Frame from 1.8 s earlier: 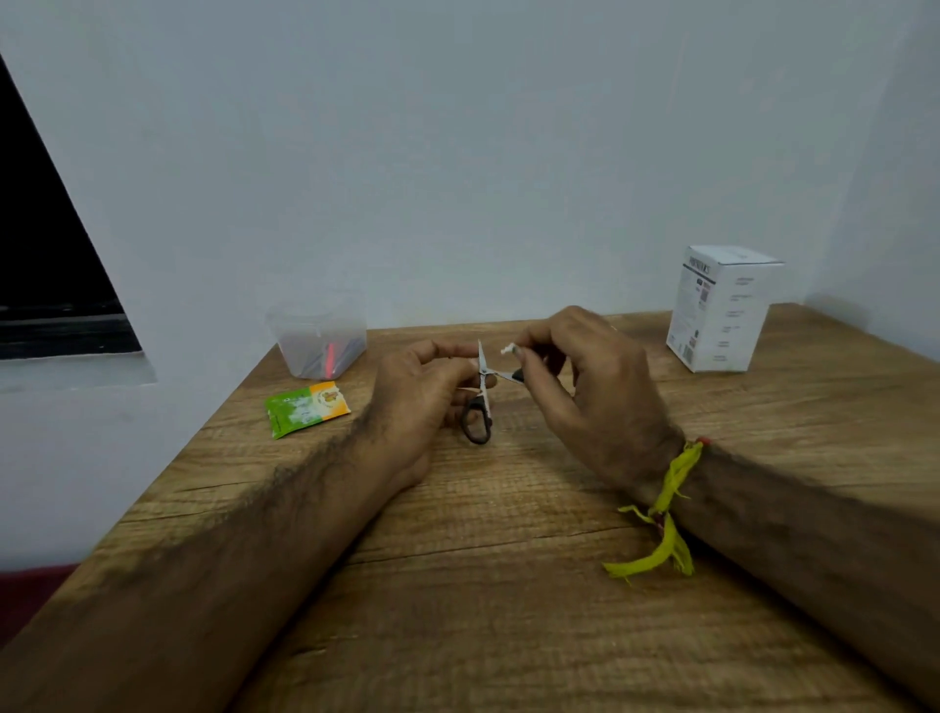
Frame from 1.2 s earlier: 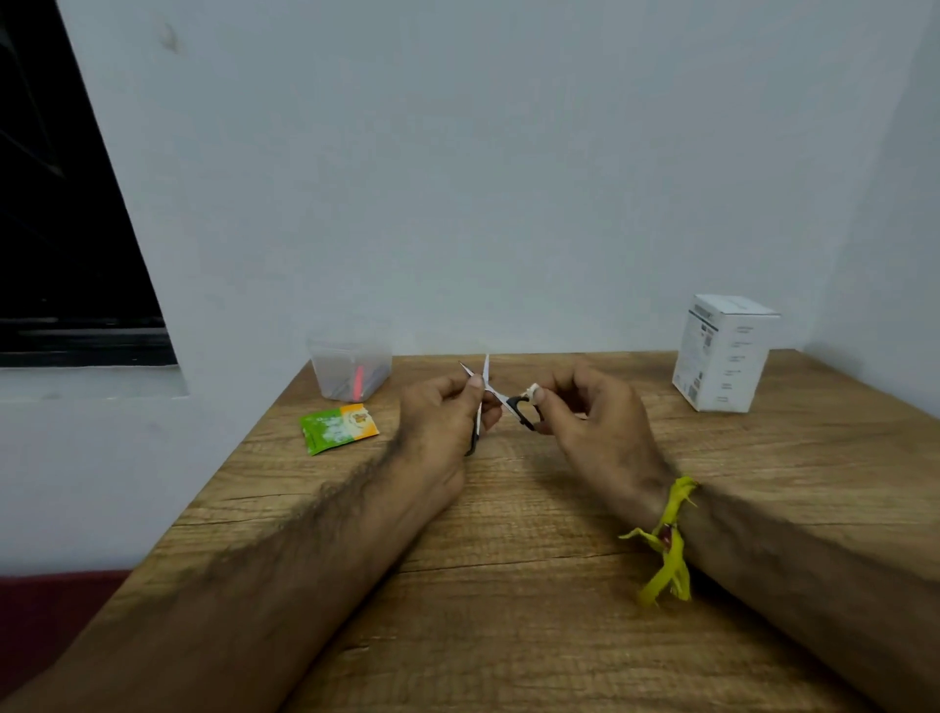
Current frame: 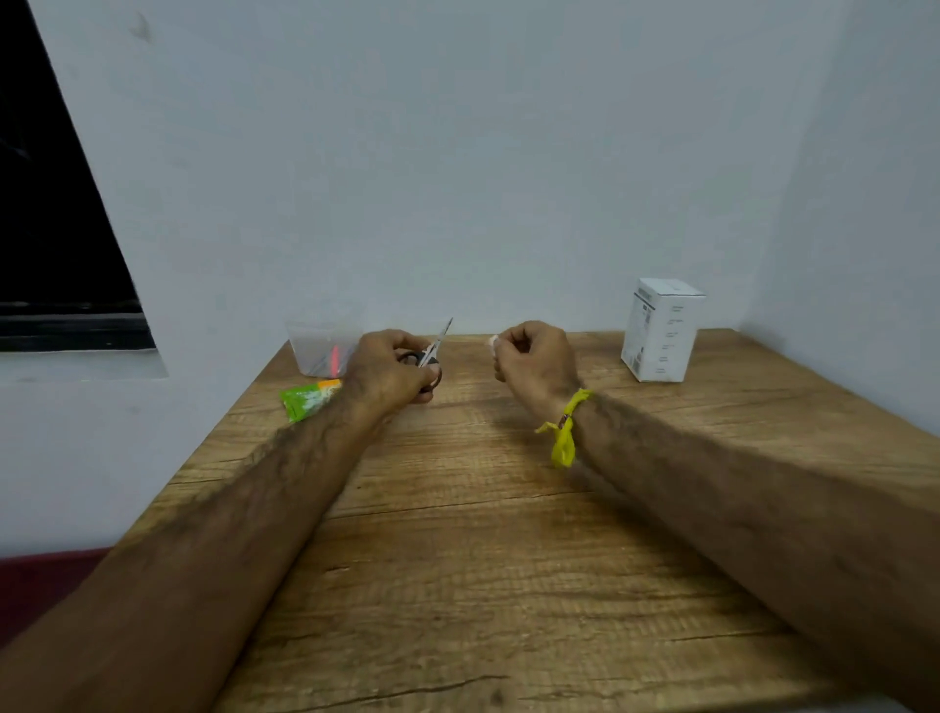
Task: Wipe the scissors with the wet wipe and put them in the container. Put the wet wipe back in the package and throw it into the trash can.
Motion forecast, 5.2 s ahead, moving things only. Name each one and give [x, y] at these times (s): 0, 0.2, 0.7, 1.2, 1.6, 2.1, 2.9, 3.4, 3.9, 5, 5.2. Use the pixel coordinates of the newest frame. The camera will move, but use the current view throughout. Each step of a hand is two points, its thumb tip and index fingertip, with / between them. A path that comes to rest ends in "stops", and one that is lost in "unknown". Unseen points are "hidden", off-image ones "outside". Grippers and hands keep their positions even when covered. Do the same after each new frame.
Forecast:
small black-handled scissors: [429, 354] [385, 325] [297, 291] [316, 296] [338, 341] stops
small white wet wipe: [493, 344] [456, 306] [427, 319] [425, 321] [427, 328] [429, 336] [426, 340] [423, 357] [410, 349] [399, 353] hidden
green and orange wipe packet: [310, 398] [310, 398] [310, 398] [310, 398] [310, 398] [310, 398] [347, 405] [372, 372] [393, 391] [390, 384] [391, 380]
left hand: [436, 374]/[427, 352] [394, 336]/[386, 322] [304, 300]/[295, 280] [320, 303]/[311, 293] [317, 314]/[309, 310] [323, 303]/[320, 303] [362, 386]/[358, 371] [343, 339]/[376, 331] [370, 356]/[397, 352] [367, 347]/[389, 341] [366, 345]/[376, 313]
right hand: [489, 342]/[490, 355] [455, 304]/[450, 312] [433, 320]/[430, 324] [430, 322]/[428, 326] [434, 321]/[431, 326] [431, 328]/[428, 334] [428, 337]/[427, 342] [425, 347]/[421, 354] [414, 347]/[411, 349] [416, 342]/[415, 332] [401, 355]/[402, 357]

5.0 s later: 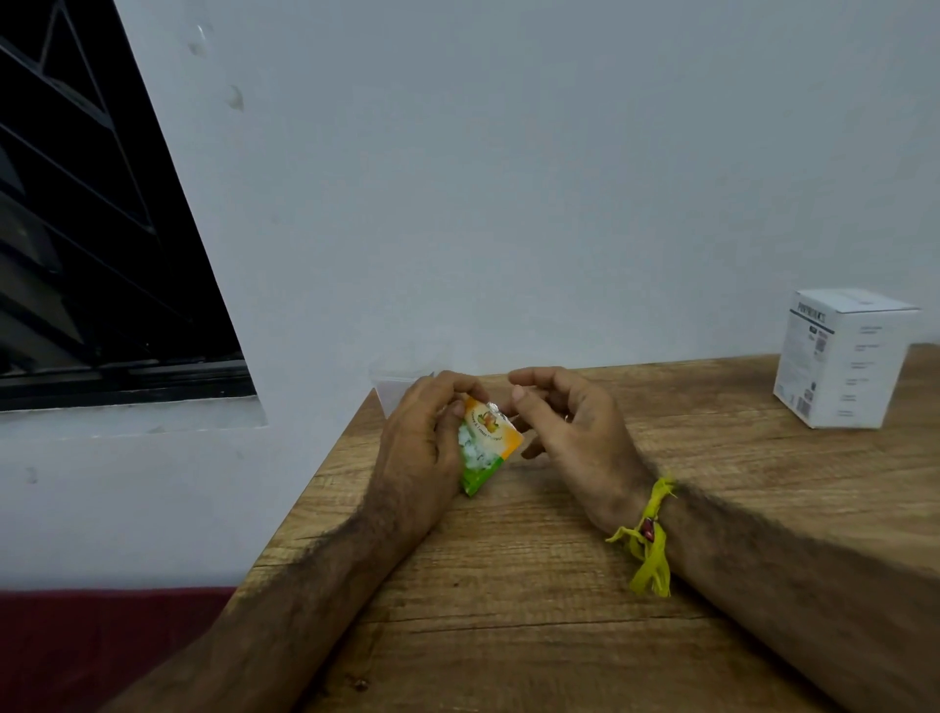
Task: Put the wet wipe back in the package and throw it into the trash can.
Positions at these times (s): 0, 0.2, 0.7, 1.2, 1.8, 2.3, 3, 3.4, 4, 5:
green and orange wipe packet: [485, 442] [486, 437] [519, 411] [561, 414] [730, 421] outside outside outside outside hidden
left hand: [456, 402]/[482, 395] [456, 399]/[465, 363] [460, 410]/[454, 374] [464, 429]/[466, 411] [575, 452]/[559, 438] outside outside outside unknown
right hand: [513, 393]/[510, 380] [496, 409]/[497, 411] [539, 383]/[538, 393] [582, 395]/[580, 401] [799, 407]/[796, 415] unknown

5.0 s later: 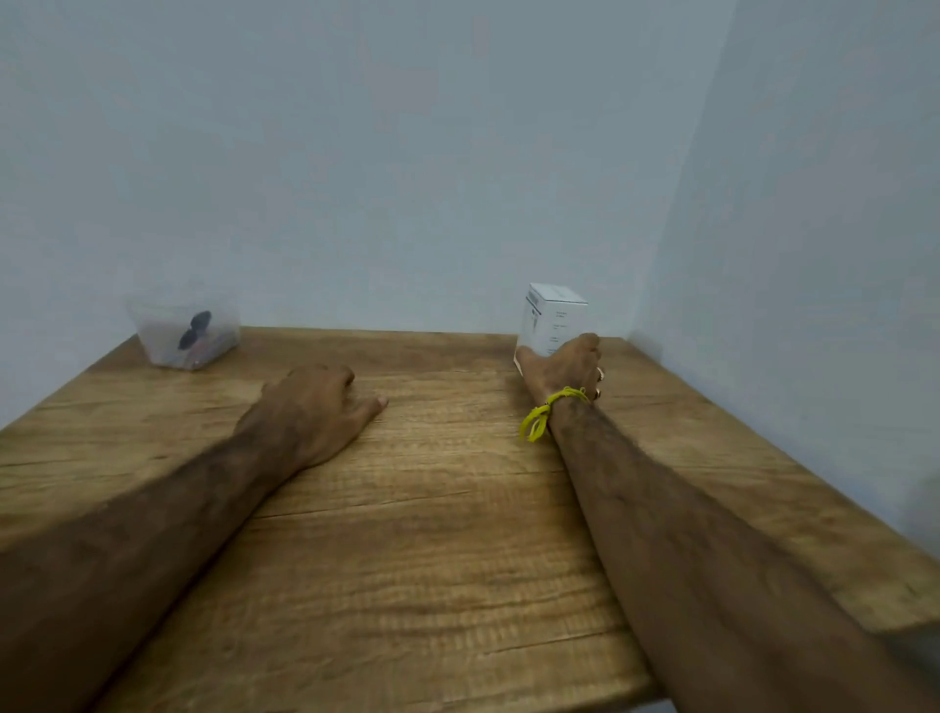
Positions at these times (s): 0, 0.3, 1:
white cardboard box: [551, 329] [540, 322] [531, 320]
left hand: [386, 393]/[350, 385] [378, 380]/[348, 370] [231, 337]/[101, 307]
right hand: [520, 348]/[575, 347] [515, 337]/[557, 334] [429, 325]/[481, 302]

